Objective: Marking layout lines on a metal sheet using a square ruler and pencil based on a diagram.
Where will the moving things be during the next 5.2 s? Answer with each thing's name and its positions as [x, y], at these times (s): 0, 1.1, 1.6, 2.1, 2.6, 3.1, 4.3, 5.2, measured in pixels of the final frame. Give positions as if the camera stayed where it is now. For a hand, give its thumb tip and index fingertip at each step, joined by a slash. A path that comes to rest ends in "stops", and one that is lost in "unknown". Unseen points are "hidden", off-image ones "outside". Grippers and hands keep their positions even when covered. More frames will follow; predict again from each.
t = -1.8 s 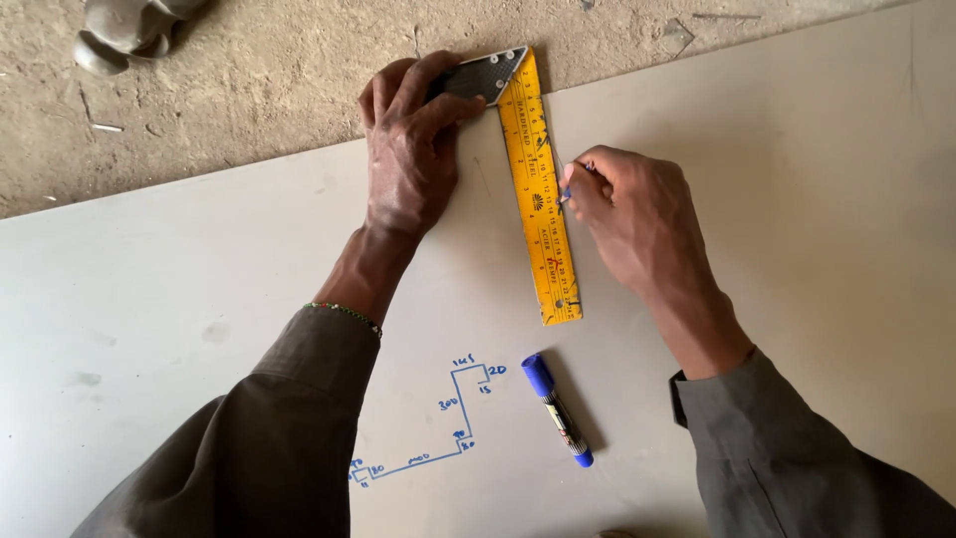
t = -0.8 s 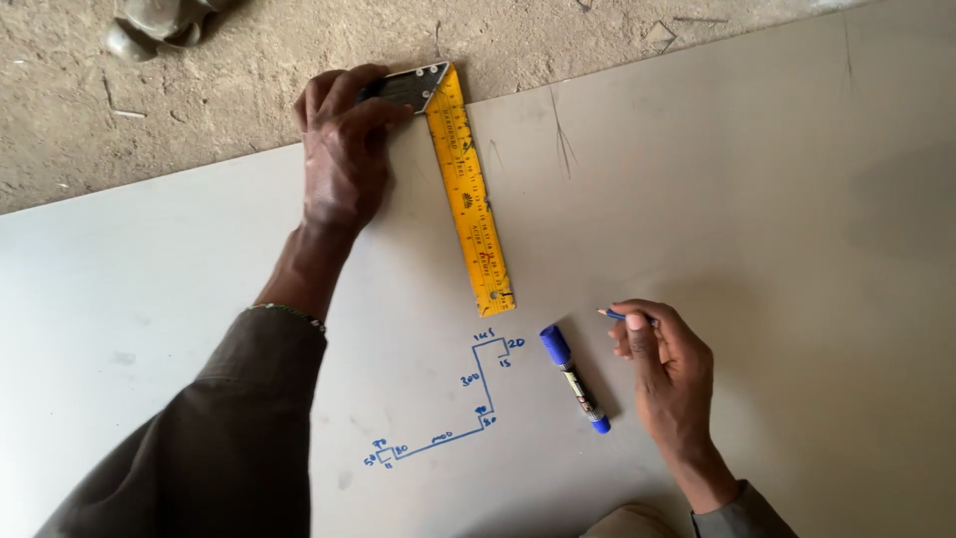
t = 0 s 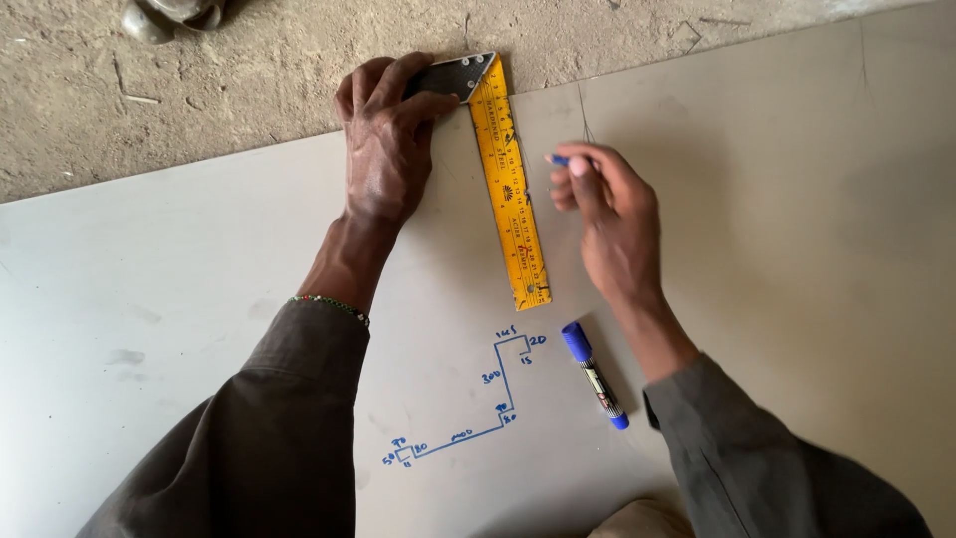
yellow try square with black handle: [505, 176] [506, 173] [508, 170] [506, 172] [503, 171] [500, 173] [467, 180] [416, 189]
short blue pencil: [562, 161] [540, 137] [536, 135] [532, 128] [519, 106] [516, 102] [559, 263] [554, 253]
left hand: [447, 104]/[457, 104] [443, 100]/[460, 101] [442, 99]/[459, 103] [443, 101]/[455, 105] [447, 98]/[455, 104] [440, 98]/[452, 103] [402, 97]/[415, 107] [350, 118]/[361, 122]
right hand: [578, 163]/[553, 157] [552, 131]/[530, 132] [549, 131]/[530, 130] [543, 117]/[526, 126] [529, 105]/[517, 105] [526, 94]/[512, 101] [574, 247]/[558, 262] [579, 235]/[553, 253]

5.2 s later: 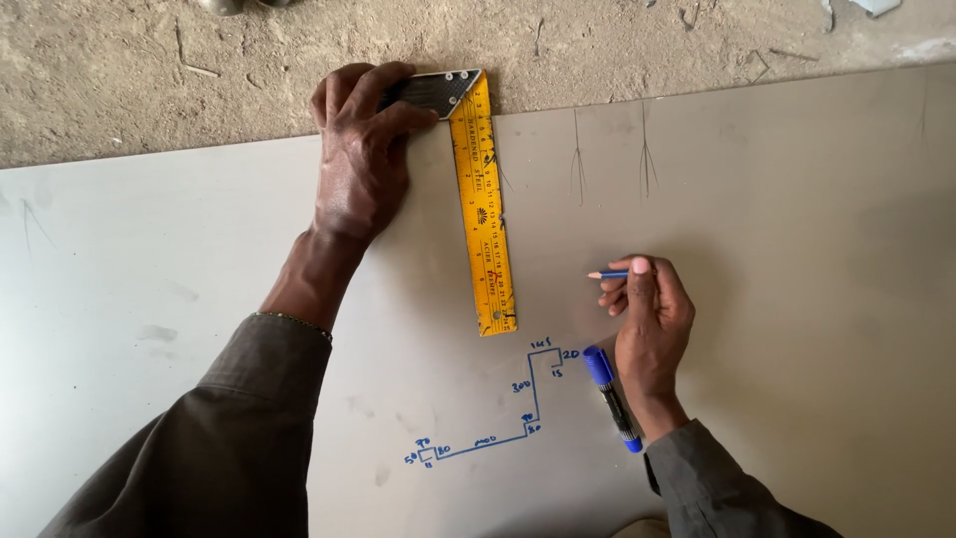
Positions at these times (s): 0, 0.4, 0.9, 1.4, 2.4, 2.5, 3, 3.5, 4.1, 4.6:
yellow try square with black handle: [478, 194] [480, 197] [474, 196] [471, 196] [469, 191] [467, 191] [382, 207] [252, 234] outside outside
short blue pencil: [612, 275] [535, 183] [503, 167] [488, 116] [544, 211] [537, 266] [556, 299] [551, 315] [502, 280] [478, 315]
left hand: [421, 116]/[433, 121] [423, 117]/[435, 123] [418, 112]/[426, 119] [412, 113]/[425, 121] [410, 108]/[421, 113] [409, 108]/[417, 116] [303, 116]/[317, 118] [122, 158]/[143, 155] outside outside
right hand: [644, 261]/[609, 274] [551, 180]/[532, 173] [503, 153]/[503, 165] [494, 111]/[487, 111] [559, 216]/[548, 208] [549, 278]/[543, 261] [576, 315]/[558, 294] [575, 333]/[558, 315] [508, 290]/[518, 278] [483, 329]/[495, 315]

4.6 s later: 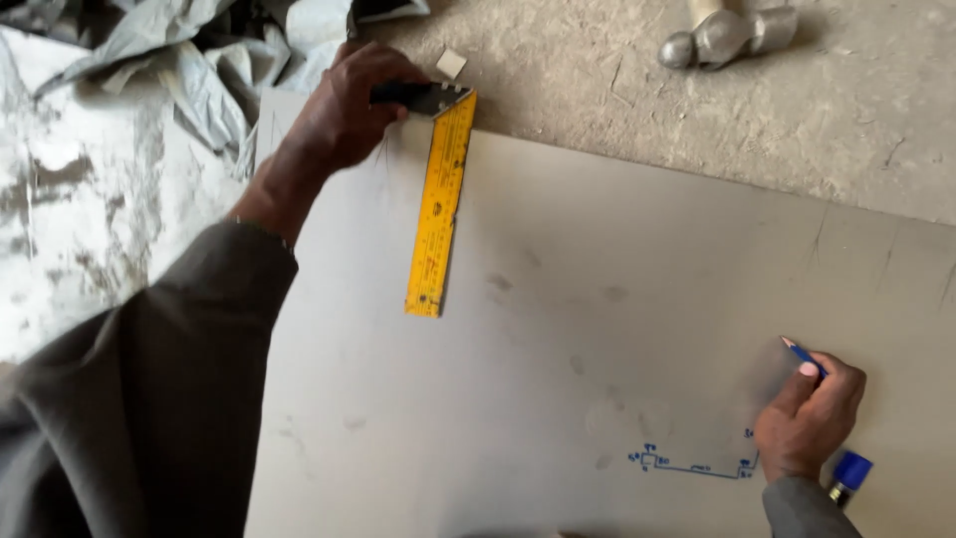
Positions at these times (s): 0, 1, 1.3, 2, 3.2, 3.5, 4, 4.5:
yellow try square with black handle: [442, 191] [430, 189] stops
short blue pencil: [801, 354] [543, 239] [468, 176] [439, 161] [438, 153] [439, 129] [438, 199] [424, 195]
left hand: [400, 117]/[422, 82] [397, 112]/[401, 75] [396, 110]/[401, 75] [394, 110]/[401, 68] [395, 107]/[399, 64] stops
right hand: [815, 367]/[813, 359] [547, 252]/[547, 237] [469, 183]/[463, 168] [440, 164]/[439, 152] [441, 154]/[437, 151] [444, 134]/[439, 123] [447, 190]/[439, 197] [430, 178]/[427, 188]

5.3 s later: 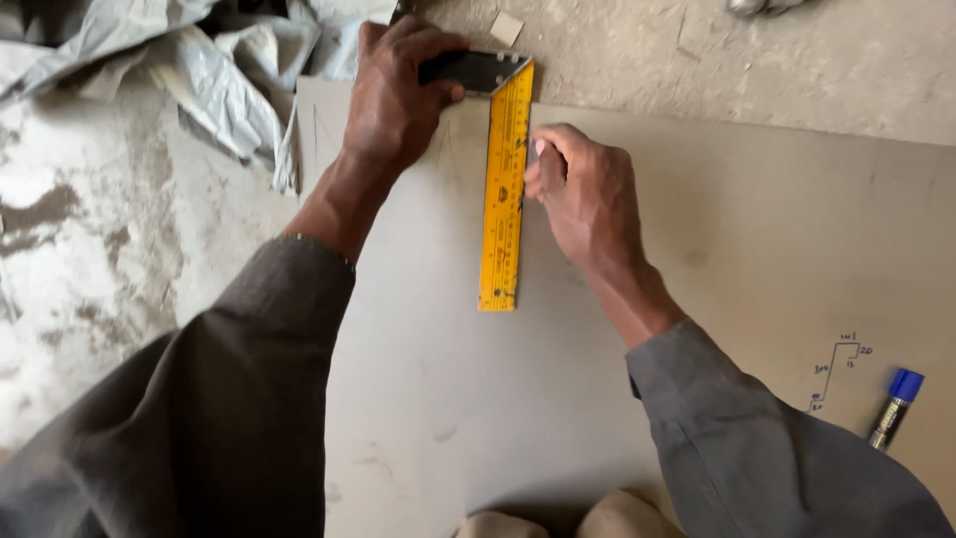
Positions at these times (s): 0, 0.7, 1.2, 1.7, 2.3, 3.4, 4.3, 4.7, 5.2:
yellow try square with black handle: [505, 176] [466, 169] [435, 174] [424, 167] [427, 170] [415, 167] stops
short blue pencil: [535, 154] [683, 316] [572, 318] [522, 277] [509, 260] [454, 149] [435, 109] [436, 100] [436, 165]
left hand: [463, 85]/[465, 36] [415, 82]/[422, 41] [368, 88]/[385, 38] [352, 85]/[355, 27] [343, 92]/[374, 34] [335, 86]/[358, 30] stops
right hand: [546, 146]/[529, 140] [699, 317]/[669, 318] [581, 327]/[557, 313] [532, 283]/[512, 270] [517, 266]/[495, 254] [449, 155]/[447, 133] [444, 117]/[431, 95] [448, 105]/[434, 88] [436, 139]/[431, 161]

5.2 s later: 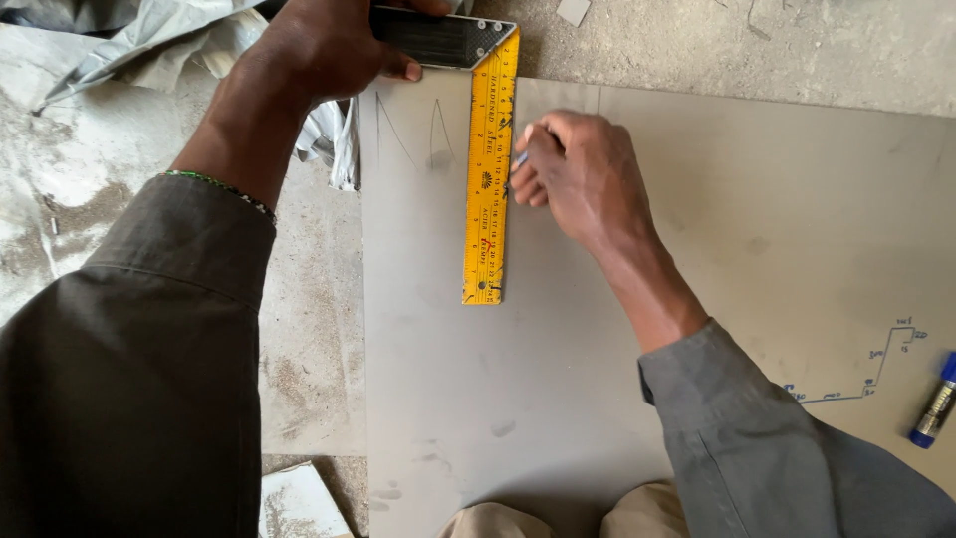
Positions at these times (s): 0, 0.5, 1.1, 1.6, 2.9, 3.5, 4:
yellow try square with black handle: [488, 158] [486, 159] [486, 155] [462, 126] [410, 137] [424, 156] [419, 162]
short blue pencil: [523, 157] [518, 168] [517, 174] [644, 185] [666, 190] [678, 194] [628, 177]
left hand: [414, 79]/[441, 14] [411, 84]/[437, 16] [413, 80]/[440, 11] [398, 15]/outside [451, 75]/[515, 38] [460, 60]/[504, 20] [452, 69]/[498, 24]
right hand: [527, 131]/[517, 153] [522, 148]/[511, 166] [530, 154]/[508, 177] [659, 203]/[641, 172] [690, 203]/[660, 185] [699, 207]/[666, 190] [648, 190]/[617, 175]

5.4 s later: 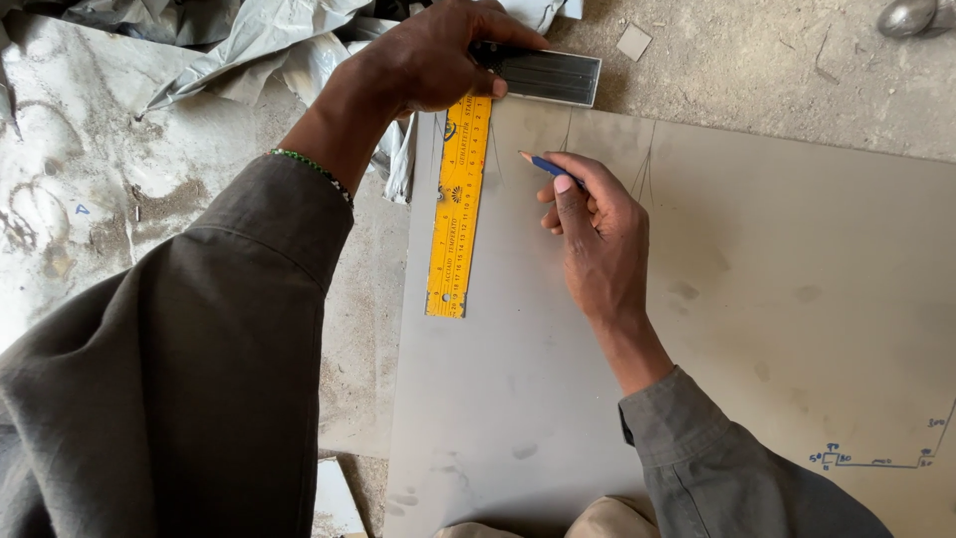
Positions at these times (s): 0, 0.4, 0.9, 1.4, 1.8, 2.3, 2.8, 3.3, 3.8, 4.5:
short blue pencil: [547, 166] [537, 162] [536, 156] [536, 155] [528, 153] [496, 124] [487, 131] [488, 147] [478, 194] [475, 196]
right hand: [561, 178]/[540, 158] [550, 169]/[527, 155] [550, 165]/[529, 147] [549, 167]/[532, 148] [540, 163]/[521, 145] [502, 132]/[499, 116] [493, 138]/[489, 129] [488, 141]/[487, 154] [494, 188]/[500, 233] [469, 199]/[472, 207]

